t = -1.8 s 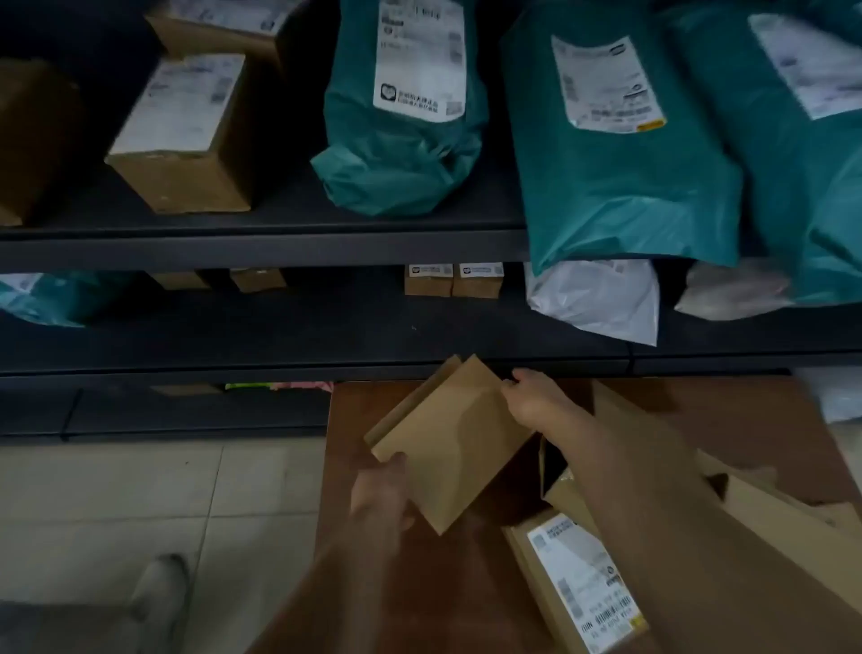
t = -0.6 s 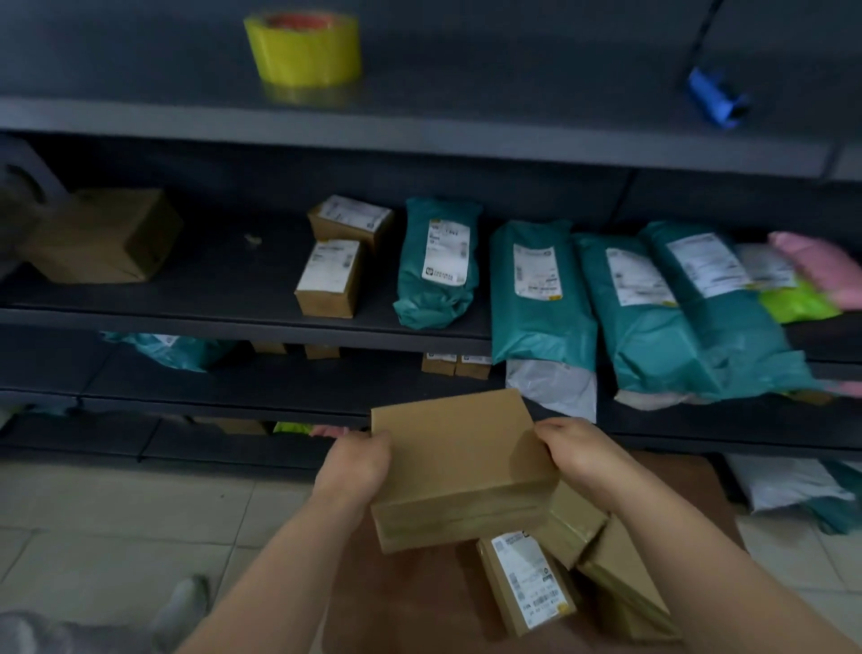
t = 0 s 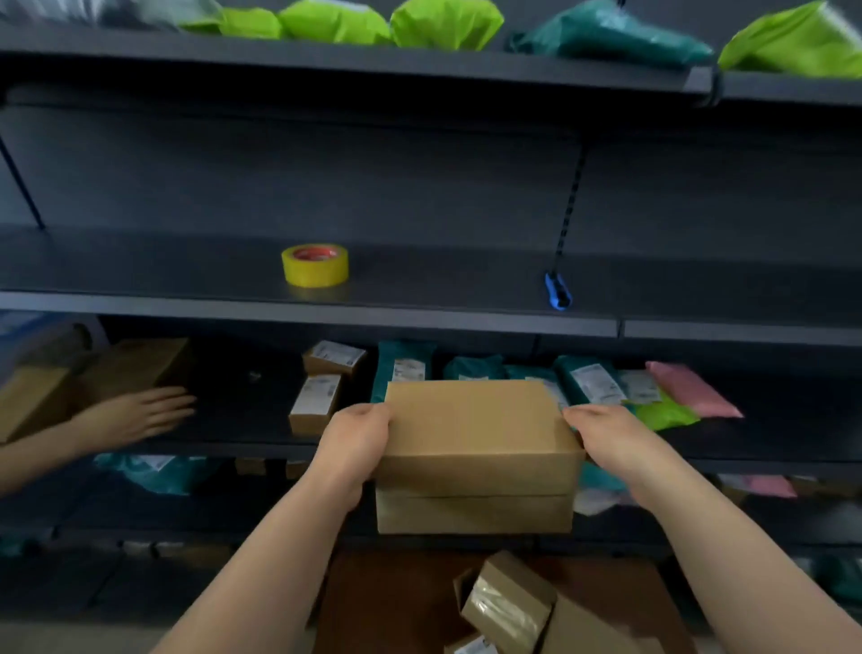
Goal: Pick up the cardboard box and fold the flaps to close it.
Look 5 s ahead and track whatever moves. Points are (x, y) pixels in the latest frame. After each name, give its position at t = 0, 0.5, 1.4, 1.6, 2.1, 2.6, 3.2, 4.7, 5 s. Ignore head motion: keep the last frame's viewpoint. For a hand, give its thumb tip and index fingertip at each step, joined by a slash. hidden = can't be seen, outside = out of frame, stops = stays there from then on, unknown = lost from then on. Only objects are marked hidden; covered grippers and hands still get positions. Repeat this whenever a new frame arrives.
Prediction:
plain brown cardboard box: (478, 456) (473, 333) (476, 240) (473, 240) (467, 248) (455, 249) (452, 245) (450, 261) (437, 257)
left hand: (383, 401)/(382, 402) (384, 286)/(390, 293) (402, 235)/(402, 221) (400, 247)/(400, 229) (402, 204)/(412, 229) (387, 220)/(393, 219) (427, 224)/(381, 205) (434, 217)/(420, 189) (422, 209)/(411, 199)
right hand: (567, 406)/(551, 418) (566, 296)/(544, 312) (554, 242)/(550, 226) (543, 257)/(545, 233) (549, 214)/(523, 247) (520, 239)/(533, 214) (509, 207)/(498, 236) (460, 238)/(460, 222) (462, 214)/(471, 216)

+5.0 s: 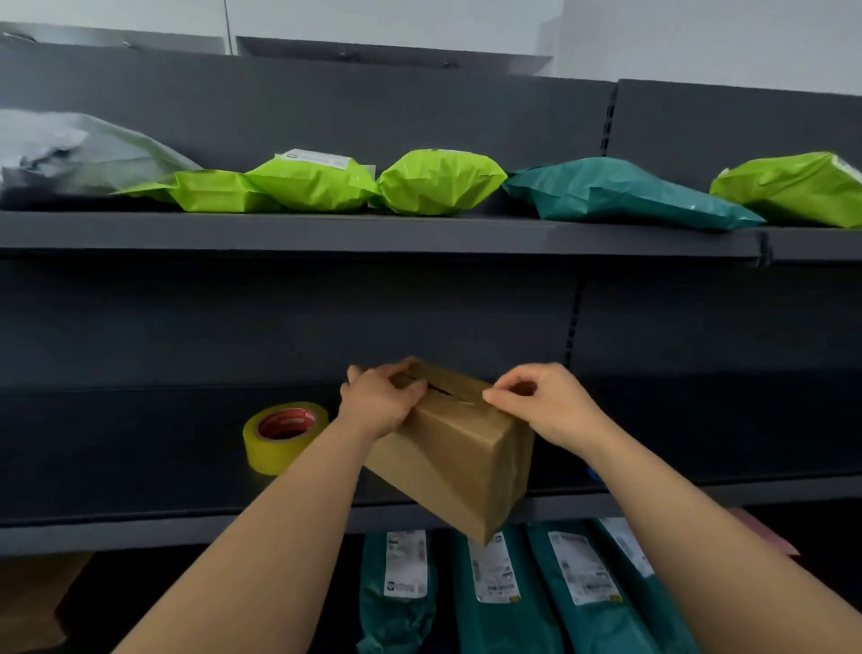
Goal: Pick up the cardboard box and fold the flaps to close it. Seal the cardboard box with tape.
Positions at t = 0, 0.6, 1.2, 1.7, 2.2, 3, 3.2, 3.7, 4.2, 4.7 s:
plain brown cardboard box: (451, 450) (462, 433) (471, 417) (447, 408) stops
yellow roll of packing tape: (284, 436) (284, 436) (284, 436) (284, 436) (283, 434) (268, 449) (270, 448) (281, 438) (265, 436) (258, 436)
left hand: (423, 377)/(406, 357) (407, 378)/(398, 363) (417, 371)/(398, 361) (326, 376)/(323, 364) (282, 437)/(281, 431) (256, 458)/(229, 419) (225, 422)/(257, 411) (256, 434)/(261, 386) (221, 416)/(274, 424) (216, 415)/(263, 417)
right hand: (479, 395)/(489, 392) (501, 429)/(503, 374) (514, 416)/(505, 351) (420, 385)/(412, 355) (337, 447)/(335, 443) (293, 447)/(315, 422) (294, 464)/(306, 419) (305, 473)/(304, 419) (295, 451)/(307, 406) (281, 468)/(289, 404)

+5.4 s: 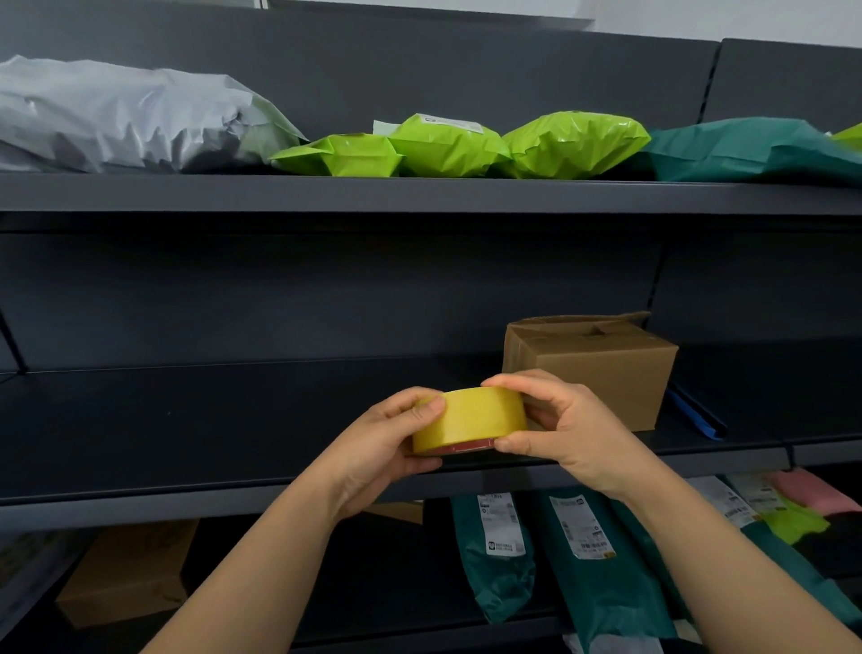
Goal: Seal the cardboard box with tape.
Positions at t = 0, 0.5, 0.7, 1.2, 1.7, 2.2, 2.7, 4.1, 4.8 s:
yellow roll of packing tape: (467, 421) (472, 429) (471, 429) (477, 429) (480, 425) (477, 426) (475, 401) (476, 405) (503, 402)
left hand: (443, 405)/(459, 408) (442, 411)/(458, 417) (440, 410)/(456, 420) (456, 419)/(463, 417) (458, 411)/(469, 408) (464, 414)/(469, 416) (436, 384)/(434, 377) (489, 439)/(478, 376) (511, 422)/(493, 364)
right hand: (494, 448)/(478, 388) (500, 454)/(482, 396) (499, 454)/(480, 397) (507, 453)/(487, 394) (513, 444)/(495, 391) (509, 458)/(491, 401) (459, 438)/(477, 395) (492, 388)/(499, 385) (538, 412)/(506, 393)

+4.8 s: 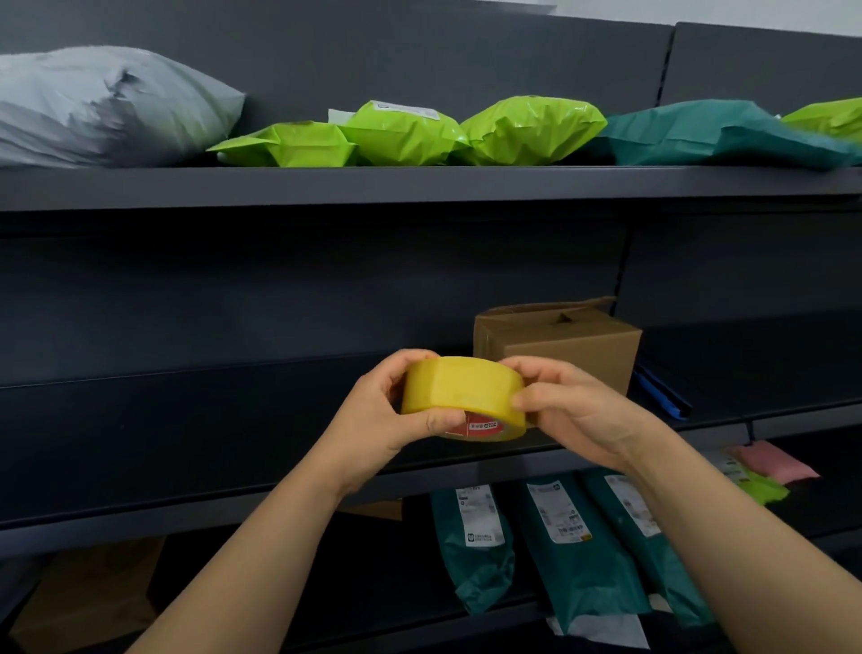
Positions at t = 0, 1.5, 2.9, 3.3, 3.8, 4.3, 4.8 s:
yellow roll of packing tape: (463, 398) (520, 410) (575, 292) (565, 273) (550, 281) (543, 285) (541, 287)
left hand: (473, 417)/(455, 358) (446, 363)/(444, 363) (504, 299)/(497, 299) (500, 280)/(505, 292) (492, 291)/(490, 301) (488, 297)/(492, 303) (483, 303)/(481, 307)
right hand: (503, 404)/(472, 387) (533, 432)/(523, 387) (591, 315)/(592, 277) (583, 289)/(582, 256) (569, 285)/(561, 247) (564, 273)/(560, 245) (562, 285)/(562, 267)

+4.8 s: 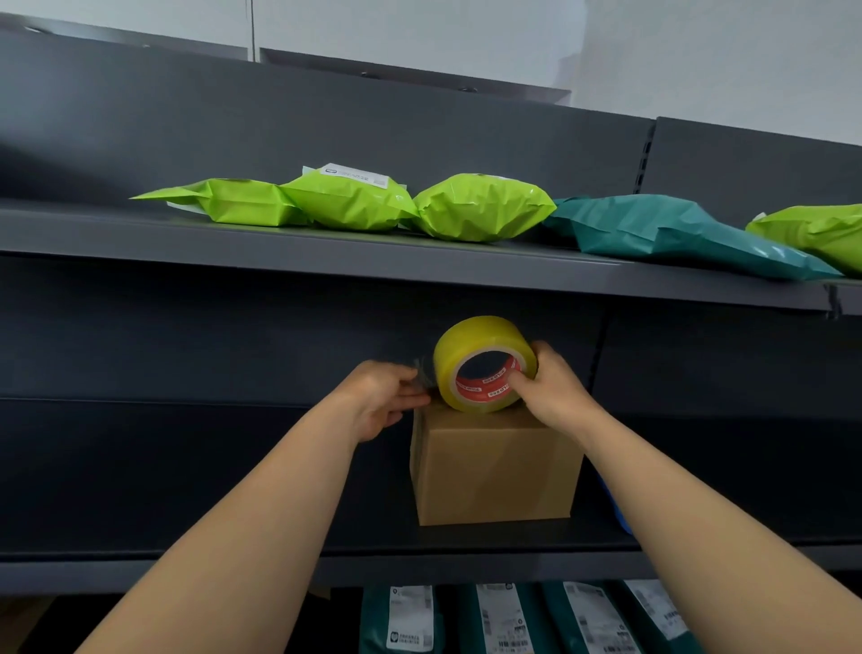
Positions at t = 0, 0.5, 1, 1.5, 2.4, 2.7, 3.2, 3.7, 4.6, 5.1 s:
plain brown cardboard box: (494, 463) (494, 463) (494, 463) (494, 463) (494, 463) (494, 463) (518, 460) (515, 459) (489, 458) (489, 457)
yellow roll of packing tape: (483, 364) (489, 363) (528, 364) (524, 367) (520, 367) (520, 366) (521, 368) (545, 366) (640, 408) (630, 428)
left hand: (415, 375)/(419, 378) (407, 382)/(417, 380) (409, 373)/(412, 371) (415, 402)/(421, 402) (440, 426)/(448, 426) (429, 405)/(418, 403) (485, 435)/(454, 368) (470, 449)/(460, 378) (435, 455)/(434, 388) (436, 457)/(435, 391)
right hand: (505, 365)/(511, 345) (512, 354)/(519, 323) (552, 347)/(548, 311) (548, 365)/(550, 317) (543, 363)/(542, 316) (543, 364)/(542, 316) (541, 369)/(542, 317) (578, 347)/(552, 307) (665, 381)/(610, 355) (660, 409)/(601, 376)

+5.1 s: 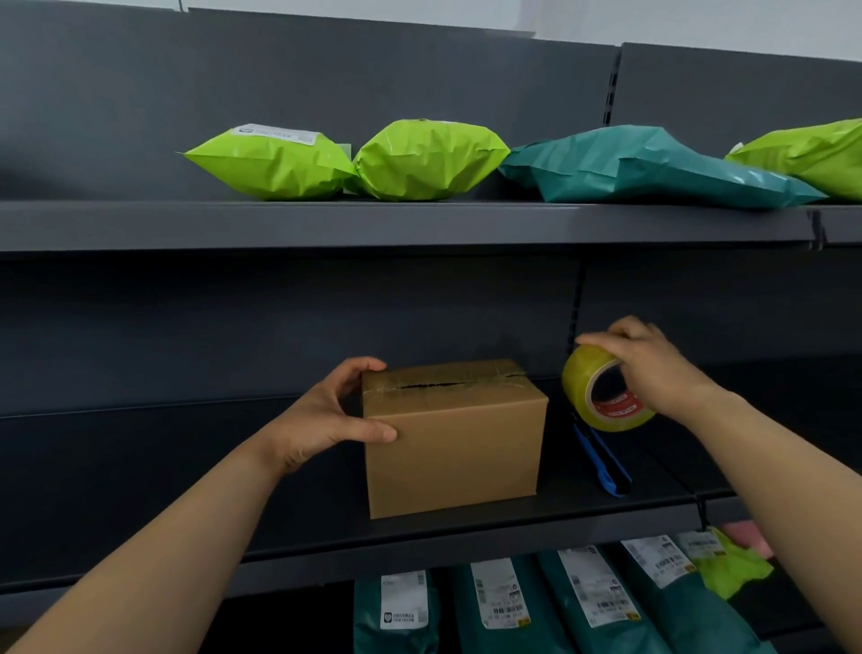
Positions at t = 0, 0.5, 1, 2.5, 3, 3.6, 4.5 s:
plain brown cardboard box: (453, 437) (453, 437) (412, 435) (411, 441) (411, 441) (411, 441) (421, 438)
yellow roll of packing tape: (609, 387) (602, 407) (568, 416) (551, 421) stops
left hand: (396, 443)/(396, 370) (396, 443)/(395, 371) (350, 438)/(361, 366) (398, 413)/(384, 363) (414, 417)/(405, 360) (411, 410)/(387, 373) (503, 420)/(465, 340)
right hand: (639, 364)/(576, 336) (629, 390)/(571, 354) (585, 396)/(543, 358) (394, 405)/(388, 369) (424, 391)/(421, 359) (448, 393)/(449, 363) (555, 422)/(535, 366)

